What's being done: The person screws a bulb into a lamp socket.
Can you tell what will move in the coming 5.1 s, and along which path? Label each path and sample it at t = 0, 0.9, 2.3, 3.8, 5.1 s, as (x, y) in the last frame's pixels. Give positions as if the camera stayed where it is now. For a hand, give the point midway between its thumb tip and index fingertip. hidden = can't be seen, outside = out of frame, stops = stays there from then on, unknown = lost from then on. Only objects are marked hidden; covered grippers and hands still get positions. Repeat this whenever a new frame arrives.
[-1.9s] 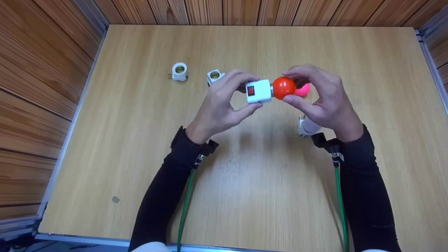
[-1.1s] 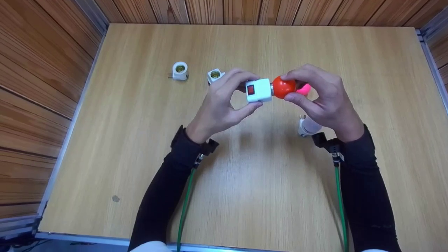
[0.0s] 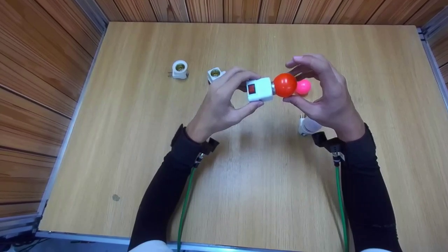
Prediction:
right hand: (293, 80) (288, 84) (285, 91) stops

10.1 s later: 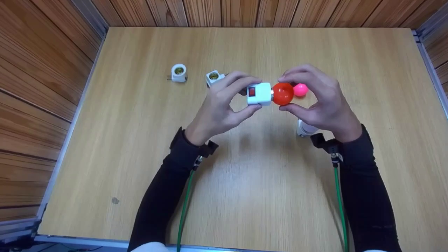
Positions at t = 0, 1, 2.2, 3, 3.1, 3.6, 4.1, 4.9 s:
red-orange light bulb: (283, 94) (283, 95) (283, 95) (282, 88) (282, 88) (282, 85) (274, 94) (272, 97)
white lamp socket with red switch: (259, 94) (260, 95) (260, 94) (259, 92) (259, 92) (262, 96) (266, 114) (263, 113)
left hand: (265, 93) (265, 94) (266, 95) (265, 94) (265, 94) (261, 96) (266, 106) (265, 105)
right hand: (283, 95) (283, 98) (282, 97) (282, 89) (283, 88) (286, 85) (280, 94) (298, 81)

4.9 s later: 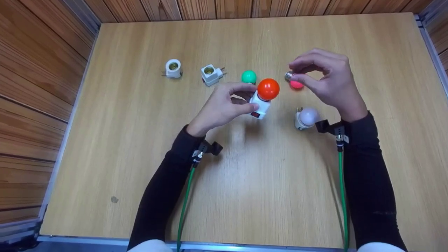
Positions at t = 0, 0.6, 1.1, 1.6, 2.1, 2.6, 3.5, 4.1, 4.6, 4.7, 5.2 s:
red-orange light bulb: (268, 90) (275, 109) (279, 116) stops
white lamp socket with red switch: (260, 106) (269, 119) (274, 123) stops
left hand: (261, 99) (271, 115) (276, 120) (274, 119) (270, 118) (264, 109) (217, 76) (220, 72) (213, 73) stops
right hand: (294, 73) (307, 73) (303, 78) (301, 79) (298, 83) stops

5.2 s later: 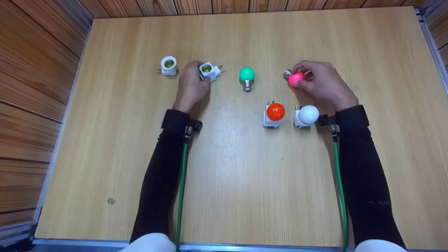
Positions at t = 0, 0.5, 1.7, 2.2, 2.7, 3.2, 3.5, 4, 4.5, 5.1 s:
pink light bulb: (295, 78) (298, 74) (309, 55) (295, 64) (284, 72) (278, 77) (279, 78) (276, 80) stops
white lamp socket with red switch: (209, 72) (209, 67) (218, 59) (224, 66) (229, 70) (239, 76) (242, 77) stops
left hand: (210, 72) (210, 67) (221, 57) (232, 63) (236, 66) (248, 74) (251, 76) stops
right hand: (297, 80) (301, 74) (311, 58) (303, 63) (290, 75) (284, 83) (283, 83) (279, 83) stops

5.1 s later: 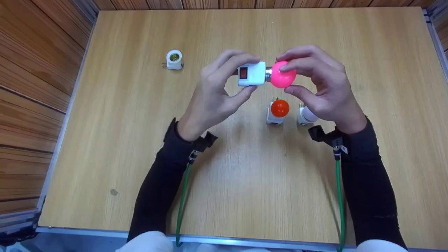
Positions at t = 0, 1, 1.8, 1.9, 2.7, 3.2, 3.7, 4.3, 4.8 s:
right hand: (284, 79) (287, 72) (288, 69) (288, 69) (288, 73) (286, 76) (285, 75) stops

